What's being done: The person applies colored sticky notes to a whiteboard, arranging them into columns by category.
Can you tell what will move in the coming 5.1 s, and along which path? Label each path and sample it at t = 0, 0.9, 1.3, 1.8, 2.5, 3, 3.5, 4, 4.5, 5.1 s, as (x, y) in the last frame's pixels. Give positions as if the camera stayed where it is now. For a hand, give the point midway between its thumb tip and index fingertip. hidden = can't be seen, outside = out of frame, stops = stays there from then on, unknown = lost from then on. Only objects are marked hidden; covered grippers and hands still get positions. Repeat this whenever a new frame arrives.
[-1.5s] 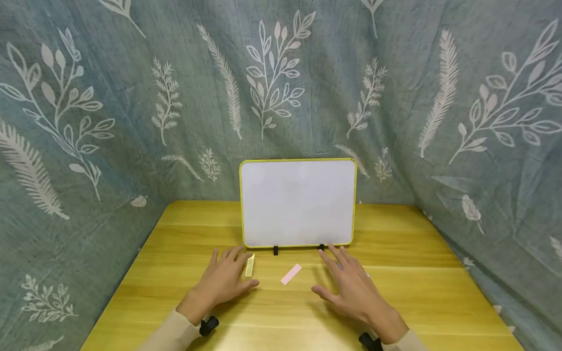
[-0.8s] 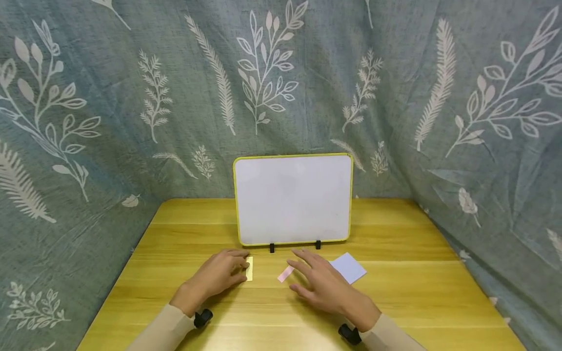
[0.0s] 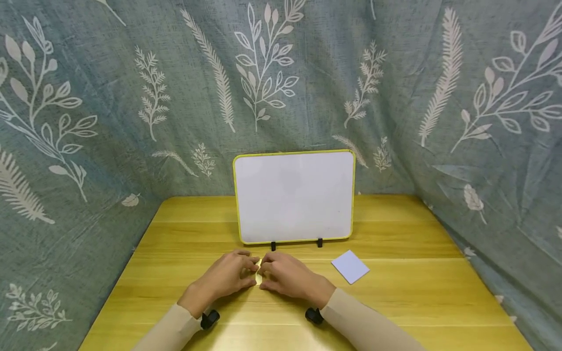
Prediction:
yellow sticky note strip: (259, 271) (258, 271) (259, 270) (258, 268) (260, 261) (261, 254) (264, 239) (265, 230) (264, 210) (259, 184)
left hand: (265, 273) (265, 271) (265, 269) (264, 270) (266, 272) (266, 273) (265, 273) (266, 274) (266, 267) (248, 200)
right hand: (267, 276) (265, 272) (264, 271) (266, 264) (269, 253) (270, 246) (273, 232) (276, 225) (277, 211) (269, 192)

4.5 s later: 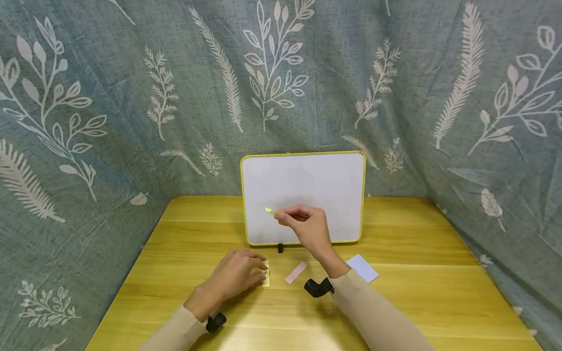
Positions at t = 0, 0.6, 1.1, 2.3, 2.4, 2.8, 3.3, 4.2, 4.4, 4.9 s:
yellow sticky note strip: (271, 212) (267, 185) (259, 177) stops
left hand: (273, 269) (255, 201) (253, 164) (267, 161) stops
right hand: (284, 213) (277, 194) (268, 184) (269, 181) (268, 181) stops

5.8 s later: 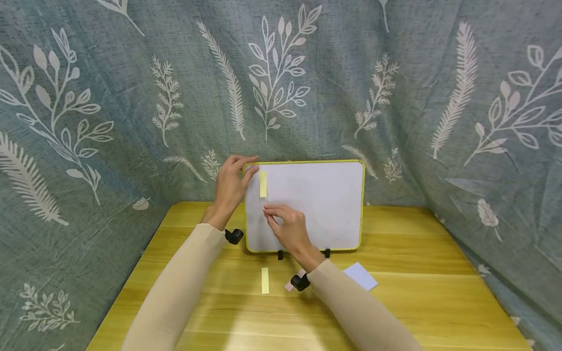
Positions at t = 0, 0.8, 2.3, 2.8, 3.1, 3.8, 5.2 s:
yellow sticky note strip: (265, 280) (265, 280) (265, 280) (263, 280) (263, 276) (264, 271) (264, 257)
left hand: (266, 164) (259, 202) (260, 267) (264, 276) (266, 281) stops
right hand: (271, 211) (276, 236) (269, 281) (269, 277) (269, 271) (267, 267) (270, 247)

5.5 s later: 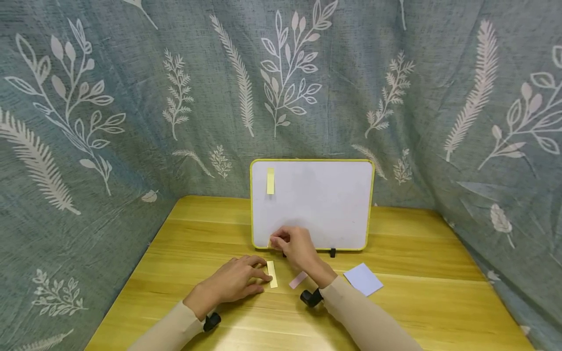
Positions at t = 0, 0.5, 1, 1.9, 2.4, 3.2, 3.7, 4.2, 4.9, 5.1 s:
yellow sticky note strip: (270, 245) (273, 236) (275, 223) (273, 213) (270, 209) stops
left hand: (274, 279) (275, 279) (274, 269) (264, 199) (266, 189) (267, 189) (267, 189) (273, 184) (275, 181) (276, 180)
right hand: (277, 238) (281, 233) (283, 226) (279, 220) (276, 217) stops

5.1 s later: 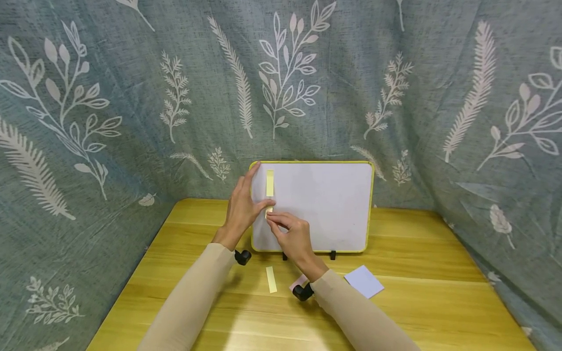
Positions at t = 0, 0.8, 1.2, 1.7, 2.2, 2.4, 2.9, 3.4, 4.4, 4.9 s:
left hand: (275, 182) (272, 182) (273, 189) (271, 193) (267, 201) (266, 206) (267, 223) (270, 245) (271, 269) (271, 273)
right hand: (274, 217) (276, 220) (276, 229) (280, 234) (284, 238) (285, 241) (282, 252) (278, 269) (277, 278) (277, 277)

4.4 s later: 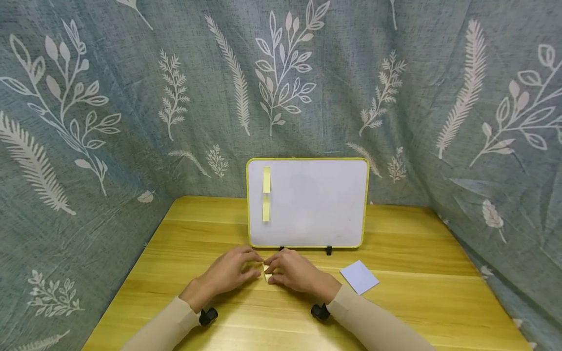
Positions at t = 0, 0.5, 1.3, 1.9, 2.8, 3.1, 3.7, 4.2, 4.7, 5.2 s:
yellow sticky note strip: (268, 273) (267, 270) (267, 268) (267, 266) (267, 260) (267, 255) (270, 239) (273, 233) stops
left hand: (268, 264) (268, 268) (272, 276) (271, 276) (273, 279) (271, 279) (271, 279) (273, 276) (269, 245) (263, 220)
right hand: (274, 273) (274, 272) (274, 264) (271, 264) (274, 250) (276, 246) (281, 234) (284, 232) (282, 235) (278, 237)

